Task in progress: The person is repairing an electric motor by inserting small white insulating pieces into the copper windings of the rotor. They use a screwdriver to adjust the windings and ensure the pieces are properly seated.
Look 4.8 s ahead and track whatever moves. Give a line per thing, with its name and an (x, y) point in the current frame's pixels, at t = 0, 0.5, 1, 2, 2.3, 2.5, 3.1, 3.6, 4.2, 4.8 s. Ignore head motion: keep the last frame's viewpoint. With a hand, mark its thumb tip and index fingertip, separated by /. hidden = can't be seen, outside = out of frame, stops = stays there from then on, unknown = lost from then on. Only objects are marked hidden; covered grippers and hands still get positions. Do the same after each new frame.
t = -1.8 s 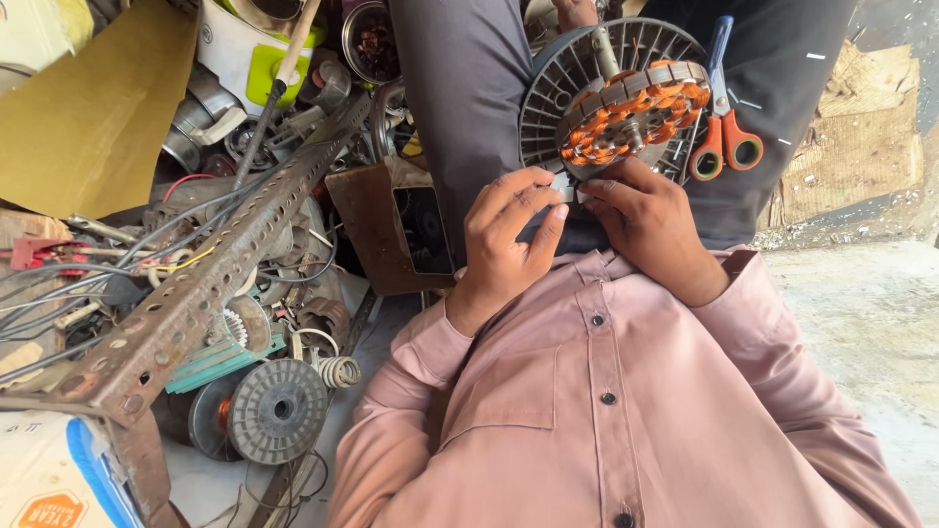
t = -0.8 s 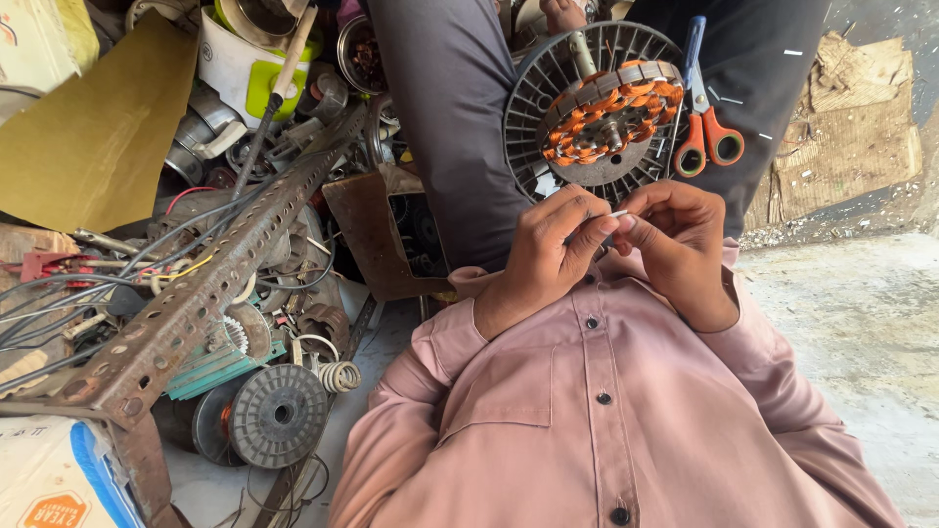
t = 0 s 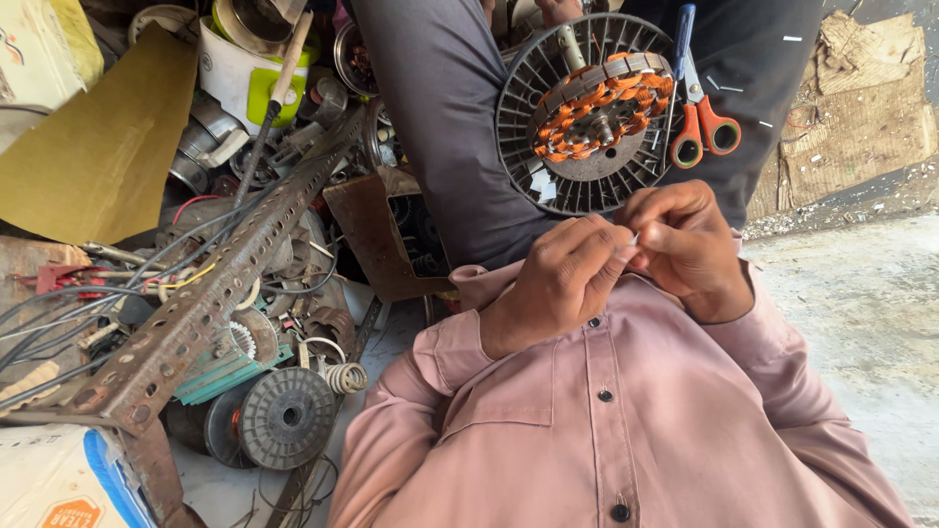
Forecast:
copper-wound motor rotor with shaft: (602, 107) (602, 107) (602, 107) (602, 107) (602, 107) (602, 107) (587, 77) (576, 71) (565, 78) (560, 80)
small white insulating piece: (632, 241) (634, 246) (627, 232) (621, 222) (622, 222) (627, 219) (652, 129) (600, 102) (585, 100) (588, 101)
left hand: (631, 247)/(627, 242) (622, 258)/(626, 236) (627, 228)/(624, 230) (615, 216)/(611, 219) (617, 214)/(616, 215) (625, 214)/(618, 212) (585, 135)/(569, 113) (578, 141)/(578, 111) (580, 143)/(580, 114) (566, 146)/(578, 111)
right hand: (653, 232)/(644, 229) (650, 245)/(641, 238) (632, 249)/(632, 229) (634, 225)/(629, 217) (636, 226)/(632, 213) (636, 211)/(637, 206) (656, 119)/(663, 116) (602, 99)/(609, 89) (603, 98)/(593, 74) (598, 99)/(596, 76)

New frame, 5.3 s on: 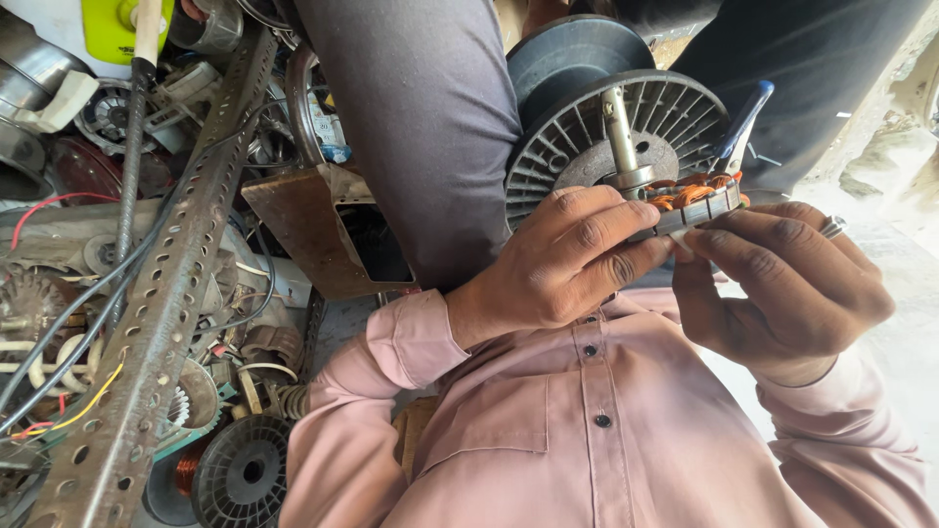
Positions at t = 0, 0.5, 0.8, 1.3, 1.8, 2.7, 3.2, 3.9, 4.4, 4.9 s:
copper-wound motor rotor with shaft: (656, 210) (653, 212) (653, 211) (652, 205) (644, 191) (652, 191) (664, 215) (671, 264) (662, 273) (669, 266)
blue-handled screwdriver: (739, 129) (739, 129) (739, 129) (739, 129) (739, 129) (739, 129) (727, 140) (719, 158) (878, 170) (932, 320)
small white insulating piece: (679, 235) (677, 237) (674, 233) (669, 234) (684, 221) (711, 196) hidden hidden hidden hidden
left hand: (656, 268)/(674, 244) (653, 267)/(671, 246) (642, 264)/(668, 244) (643, 238)/(637, 123) (664, 225)/(630, 127) (667, 232)/(651, 149) (656, 258)/(619, 189) (695, 321)/(712, 307) (685, 328)/(681, 322) (693, 334)/(653, 335)
right hand: (694, 226)/(699, 224) (692, 234)/(696, 223) (690, 229)/(692, 225) (689, 222)/(687, 212) (683, 243)/(716, 217) (741, 228)/(778, 172) (701, 172)/(744, 134) (729, 225)/(752, 175) (821, 196)/(817, 186) (844, 317)/(832, 305)

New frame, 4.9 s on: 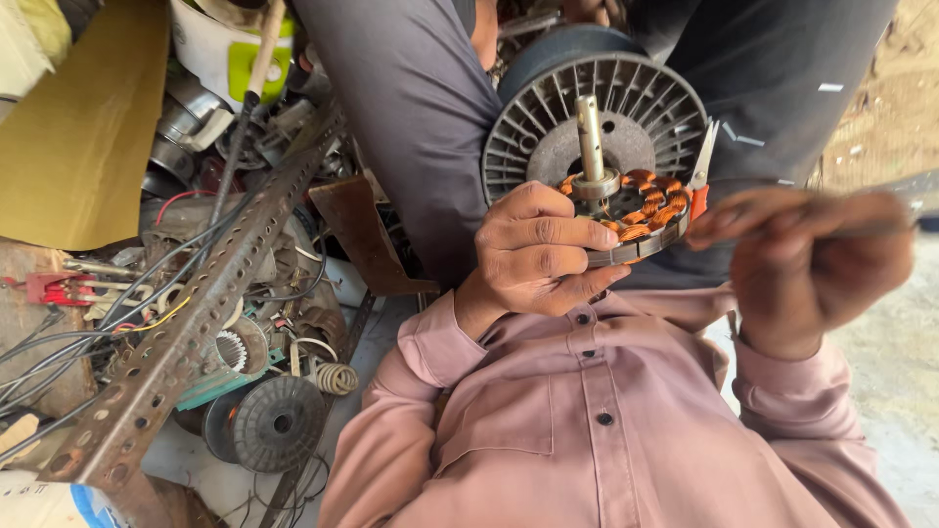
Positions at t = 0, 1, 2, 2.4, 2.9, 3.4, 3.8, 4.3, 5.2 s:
copper-wound motor rotor with shaft: (616, 214) (615, 213) (609, 215) (608, 196) (634, 156) stops
blue-handled screwdriver: (866, 226) (795, 239) (796, 253) (739, 134) (728, 128) (718, 123) stops
small white insulating piece: hidden hidden hidden hidden (559, 228) (557, 209) (611, 266) (628, 312) (631, 300)
left hand: (625, 272)/(577, 268) (624, 277)/(576, 269) (618, 279)/(571, 275) (619, 229)/(579, 219) (558, 239)/(553, 220) (567, 235)/(565, 227) (606, 279)/(604, 275) (628, 326)/(628, 317) (627, 315)/(631, 292)
right hand: (776, 239)/(768, 230) (705, 235)/(721, 232) (714, 247)/(730, 241) (683, 227)/(695, 227) (650, 238)/(666, 230) (626, 257)/(635, 241) (627, 258)/(624, 248) (655, 310)/(642, 295) (643, 293)/(634, 289)

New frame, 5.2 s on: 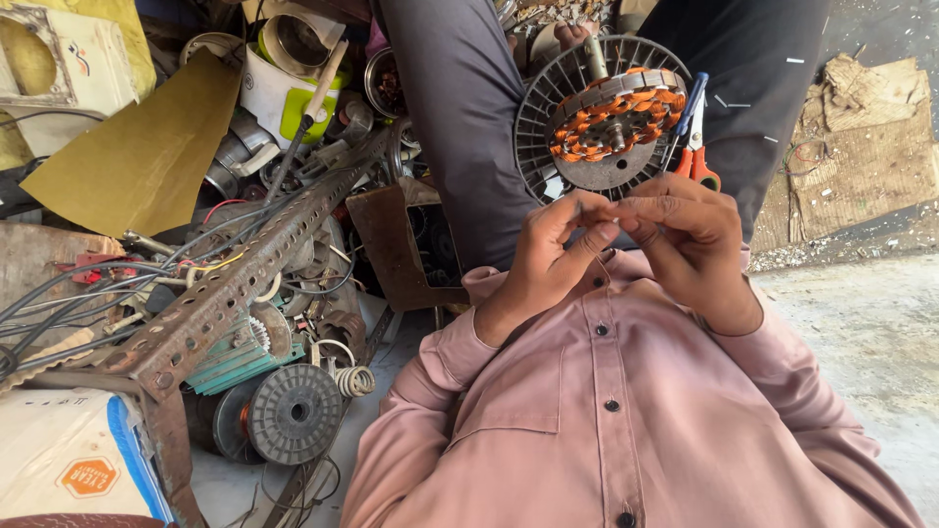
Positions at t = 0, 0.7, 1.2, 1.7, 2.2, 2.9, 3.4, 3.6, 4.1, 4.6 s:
copper-wound motor rotor with shaft: (616, 116) (616, 116) (616, 116) (597, 118) (602, 124) (607, 131) (602, 109) (605, 116) (612, 128) (611, 122)
small white insulating piece: (615, 219) (622, 221) (600, 199) (617, 113) (599, 95) (595, 94) (633, 88) (611, 100) (608, 102) (616, 109)
left hand: (611, 229)/(614, 213) (621, 219)/(613, 218) (603, 198)/(593, 181) (582, 119)/(556, 68) (565, 124)/(569, 97) (583, 124)/(583, 99) (607, 73)/(575, 11) (600, 91)/(569, 47) (605, 109)/(569, 76) (603, 100)/(563, 63)
right hand: (625, 214)/(616, 207) (635, 222)/(633, 214) (615, 206)/(619, 201) (625, 94)/(633, 98) (610, 87)/(606, 82) (612, 94)/(604, 74) (647, 82)/(653, 70) (629, 105)/(626, 81) (628, 106)/(622, 80) (629, 114)/(631, 92)

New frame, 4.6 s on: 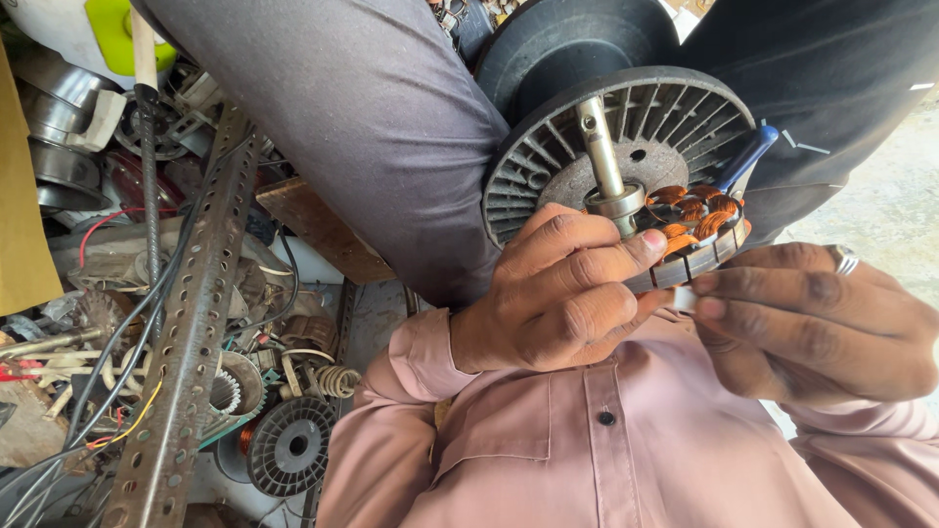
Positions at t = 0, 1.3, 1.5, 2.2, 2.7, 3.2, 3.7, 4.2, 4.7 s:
copper-wound motor rotor with shaft: (659, 236) (648, 247) (641, 242) (644, 251) (629, 242) (629, 232) (655, 236) stops
small white insulating piece: (682, 299) (660, 296) (651, 289) (649, 307) (638, 285) hidden hidden hidden hidden
small white insulating piece: hidden hidden hidden hidden hidden hidden (542, 226) (604, 298) (651, 344)
left hand: (667, 295)/(619, 298) (619, 300)/(595, 275) (622, 289)/(592, 264) (639, 335)/(578, 275) (636, 287)/(578, 301) (635, 308)/(557, 279) (520, 319)/(510, 315) (600, 327)/(584, 316) (655, 377)/(646, 364)
right hand: (698, 295)/(713, 297) (679, 302)/(685, 297) (670, 291)/(668, 288) (668, 314)/(709, 279) (673, 299)/(775, 254) (705, 273)/(746, 232) (574, 261)/(556, 249) (614, 278)/(610, 271) (671, 327)/(659, 315)

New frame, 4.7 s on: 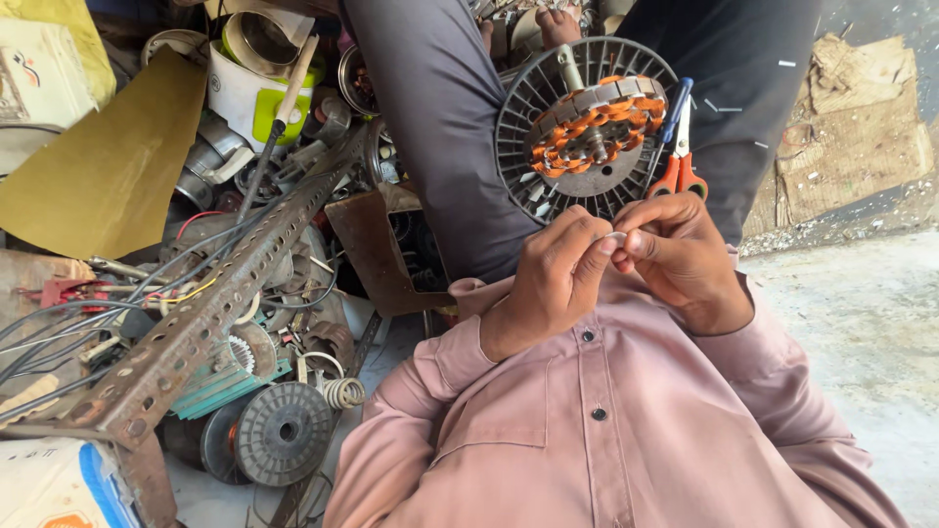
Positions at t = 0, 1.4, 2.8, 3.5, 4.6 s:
small white insulating piece: (616, 235) (619, 232) (646, 132) (594, 131) (574, 125)
left hand: (614, 235)/(609, 237) (616, 237)/(608, 230) (593, 148)/(560, 99) (586, 165)/(581, 143) (590, 175)/(591, 149)
right hand: (637, 237)/(626, 229) (624, 230)/(631, 218) (658, 121)/(664, 118) (617, 124)/(597, 113) (595, 120)/(572, 109)

